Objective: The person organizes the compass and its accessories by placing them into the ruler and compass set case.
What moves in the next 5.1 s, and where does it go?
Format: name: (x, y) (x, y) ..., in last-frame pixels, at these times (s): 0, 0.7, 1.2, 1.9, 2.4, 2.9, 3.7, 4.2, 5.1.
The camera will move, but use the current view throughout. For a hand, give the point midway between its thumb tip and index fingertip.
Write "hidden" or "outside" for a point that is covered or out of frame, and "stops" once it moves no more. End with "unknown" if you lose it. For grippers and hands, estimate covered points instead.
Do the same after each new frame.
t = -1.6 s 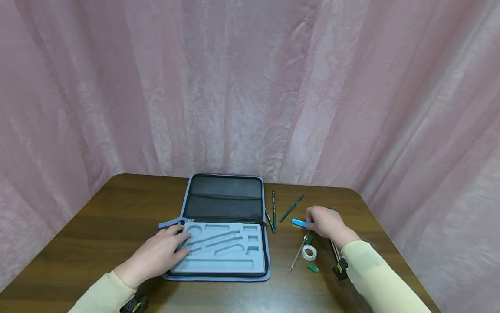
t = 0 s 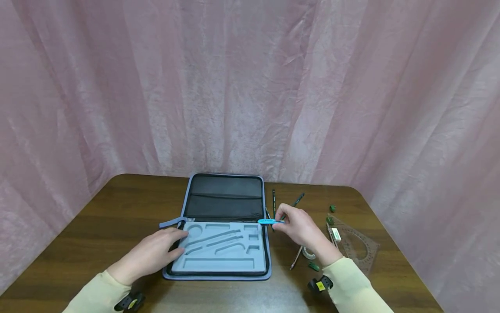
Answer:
blue utility knife: (269, 222) (248, 235) (235, 243) (228, 249) stops
right hand: (273, 223) (253, 234) (240, 242) (235, 246) (234, 247) (235, 245) (235, 246) (233, 246) (241, 230)

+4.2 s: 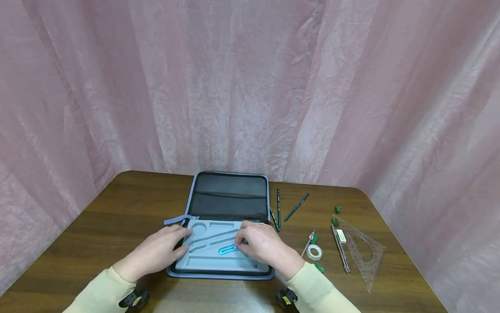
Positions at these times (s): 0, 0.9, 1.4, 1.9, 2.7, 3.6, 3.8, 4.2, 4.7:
green pencil: (274, 218) hidden hidden hidden hidden (275, 212) (275, 213) (278, 212) (282, 210)
right hand: (237, 245) (245, 230) (265, 215) (272, 215) (271, 218) (279, 220) (280, 220) (283, 221) (292, 222)

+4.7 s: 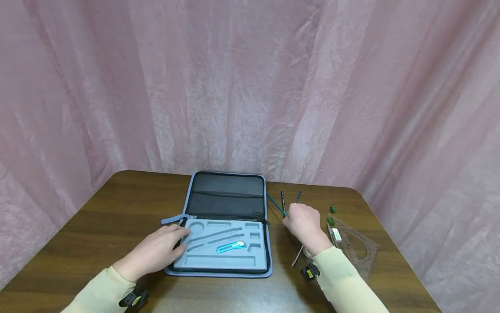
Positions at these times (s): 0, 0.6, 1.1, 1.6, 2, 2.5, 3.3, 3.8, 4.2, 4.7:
green pencil: (280, 209) (270, 205) (245, 216) (222, 236) (217, 249) (219, 257) (220, 262) stops
right hand: (289, 221) (279, 219) (260, 225) (241, 240) (234, 250) (237, 257) (238, 260) (236, 262) (236, 261) (240, 251)

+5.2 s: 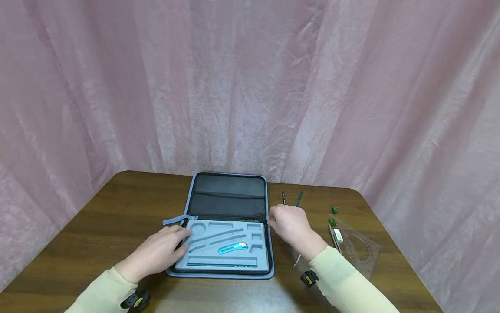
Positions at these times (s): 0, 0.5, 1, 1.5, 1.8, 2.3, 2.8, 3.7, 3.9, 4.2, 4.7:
green pencil: (284, 199) (284, 199) (285, 208) (285, 207) (286, 207) (287, 208) (285, 209) (278, 201) (270, 202) (259, 208) (242, 222)
right hand: (268, 221) (281, 215) (285, 217) (285, 218) (286, 217) (290, 217) (291, 220) (288, 216) (280, 217) (270, 222) (257, 230)

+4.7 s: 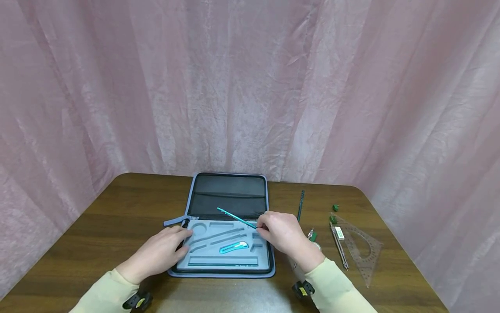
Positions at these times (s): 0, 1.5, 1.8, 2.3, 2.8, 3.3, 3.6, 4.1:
green pencil: (242, 221) (223, 259) stops
right hand: (257, 229) (239, 260) (239, 261) (239, 263) (239, 261) (240, 260) (241, 255) (257, 231)

